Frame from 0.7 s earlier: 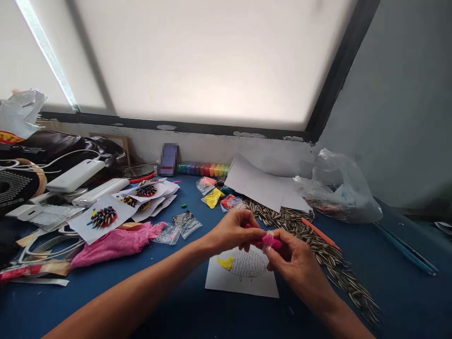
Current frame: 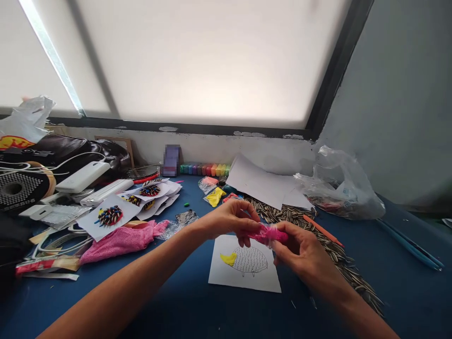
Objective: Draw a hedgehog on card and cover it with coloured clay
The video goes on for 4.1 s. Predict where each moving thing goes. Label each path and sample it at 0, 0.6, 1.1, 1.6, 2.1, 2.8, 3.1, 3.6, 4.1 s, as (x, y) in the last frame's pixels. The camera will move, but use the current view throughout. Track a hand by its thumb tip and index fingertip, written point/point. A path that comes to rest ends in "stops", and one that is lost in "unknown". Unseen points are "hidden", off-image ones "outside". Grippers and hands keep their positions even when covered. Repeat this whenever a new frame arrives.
lump of magenta clay: (279, 235) (277, 238) (274, 238) (274, 231) (277, 230) (285, 238) (285, 243) (291, 234) (292, 234)
small clear bag of pink clay: (264, 234) (261, 235) (257, 233) (249, 226) (251, 225) (254, 229) (250, 230) (255, 229) (247, 217)
left hand: (268, 228)/(258, 225) (264, 236)/(263, 225) (269, 245)/(269, 230) (254, 232)/(261, 223) (255, 232)/(259, 225) (260, 226)/(261, 225) (263, 235)/(262, 229) (265, 233)/(258, 230) (261, 214)/(253, 218)
right hand: (265, 238)/(264, 241) (262, 240)/(259, 238) (259, 243)/(258, 239) (266, 235)/(269, 240) (281, 218)/(279, 229) (267, 234)/(265, 229) (261, 241)/(261, 236) (272, 230)/(277, 235) (288, 226)/(286, 230)

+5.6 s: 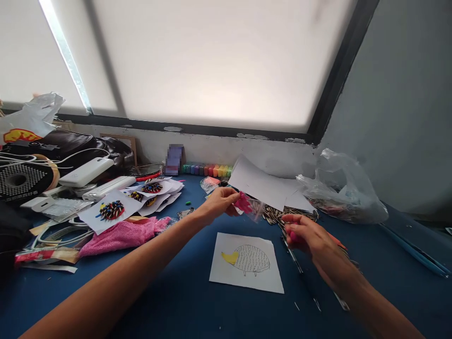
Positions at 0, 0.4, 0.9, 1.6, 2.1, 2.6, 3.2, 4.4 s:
lump of magenta clay: (295, 233) (288, 224) (278, 221) (276, 219) (277, 222) (278, 219) (276, 222) (280, 225)
small clear bag of pink clay: (248, 205) (237, 208) stops
left hand: (246, 195)/(243, 203) (257, 198)/(258, 202) (285, 222)/(290, 221) (287, 233)/(279, 215) (281, 212)/(275, 220) (290, 227)/(290, 224) (293, 233)/(292, 232) (288, 234)/(283, 224)
right hand: (282, 221)/(278, 221) (284, 214)/(283, 216) (284, 217)/(269, 210) (276, 222)/(277, 223) (278, 221)/(275, 219) (284, 218)/(278, 212) (283, 219)/(274, 212) (282, 227)/(275, 232)

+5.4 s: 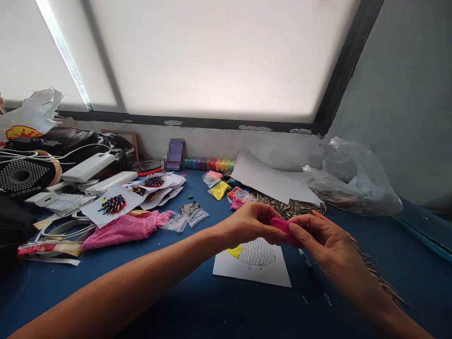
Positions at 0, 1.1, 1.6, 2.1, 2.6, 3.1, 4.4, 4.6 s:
lump of magenta clay: (284, 229) (287, 234) (291, 235) (281, 230) (280, 234) (279, 229) (282, 246) (283, 244)
left hand: (292, 238)/(285, 228) (299, 228)/(286, 228) (298, 224)/(296, 237) (284, 229)/(277, 233) (287, 223)/(277, 235) (288, 227)/(283, 221) (289, 253)/(282, 226) (298, 252)/(285, 244)
right hand: (286, 220)/(283, 227) (284, 224)/(286, 234) (286, 223)/(287, 231) (288, 220)/(279, 224) (288, 223)/(278, 220) (281, 226)/(287, 243) (277, 233)/(275, 241) (278, 228)/(279, 239)

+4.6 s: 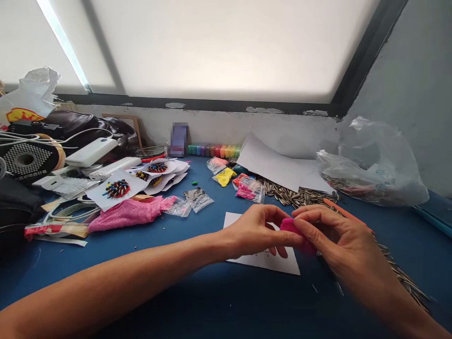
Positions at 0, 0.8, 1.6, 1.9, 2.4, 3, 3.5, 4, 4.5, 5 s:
lump of magenta clay: (295, 234) (305, 230) (307, 228) (307, 230) (309, 235) (322, 226) (306, 221) (304, 220) (302, 220) (310, 220)
left hand: (313, 242)/(297, 233) (310, 236)/(307, 239) (304, 230)/(319, 220) (305, 232)/(310, 225) (305, 238)/(315, 243) (322, 230)/(325, 237) (305, 220)/(303, 233) (308, 215)/(301, 223) (310, 210)/(299, 227) (325, 221)/(310, 228)
right hand: (291, 217)/(290, 228) (299, 211)/(292, 208) (302, 212)/(298, 215) (298, 214)/(298, 218) (298, 217)/(300, 226) (310, 212)/(307, 223) (310, 203)/(293, 200) (303, 209)/(291, 213) (308, 206)/(287, 206) (310, 203)/(295, 210)

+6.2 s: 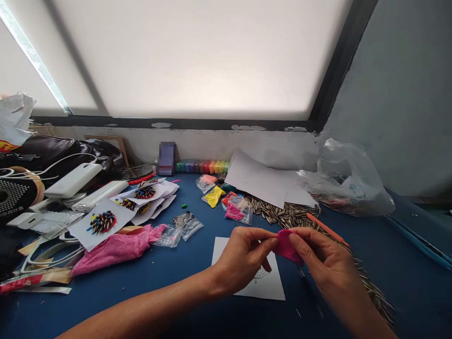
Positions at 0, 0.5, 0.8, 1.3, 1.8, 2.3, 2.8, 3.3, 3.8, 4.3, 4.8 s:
lump of magenta clay: (287, 245) (286, 242) (284, 250) (280, 248) (276, 241) (273, 242) (272, 244) (276, 240) (279, 233) (280, 236) (280, 239)
left hand: (286, 239)/(291, 251) (287, 236)/(280, 245) (301, 257)/(286, 252) (295, 247)/(287, 245) (289, 241)/(280, 240) (287, 229)/(281, 241) (285, 231)/(280, 237) (288, 239)/(278, 231) (287, 233)/(279, 234) (283, 229)/(274, 236) (286, 240)/(278, 240)
right hand: (288, 234)/(283, 239) (295, 232)/(283, 227) (290, 233)/(283, 236) (289, 235)/(290, 258) (294, 233)/(284, 237) (282, 242)/(279, 240) (284, 241)/(275, 243) (286, 238)/(282, 250) (284, 235)/(280, 243) (276, 243)/(269, 244) (272, 250)/(267, 253)

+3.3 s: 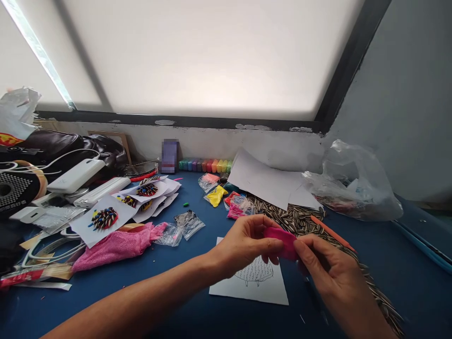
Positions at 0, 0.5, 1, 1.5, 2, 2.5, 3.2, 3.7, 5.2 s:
lump of magenta clay: (281, 243) (286, 236) (286, 239) (286, 243) (282, 243) (282, 249) (291, 258) (296, 252) (302, 254)
left hand: (295, 243)/(284, 234) (295, 237)/(284, 237) (290, 232)/(279, 240) (293, 244)/(284, 243) (300, 259)/(281, 234) (300, 263)/(281, 233) (303, 275)/(288, 266) (299, 251)/(296, 261) (301, 256)/(305, 260)
right hand: (292, 242)/(288, 253) (291, 239)/(285, 246) (282, 247)/(274, 248) (277, 254)/(271, 256) (287, 245)/(283, 250) (287, 244)/(282, 245) (291, 241)/(283, 248) (295, 238)/(286, 238) (289, 242)/(288, 246)

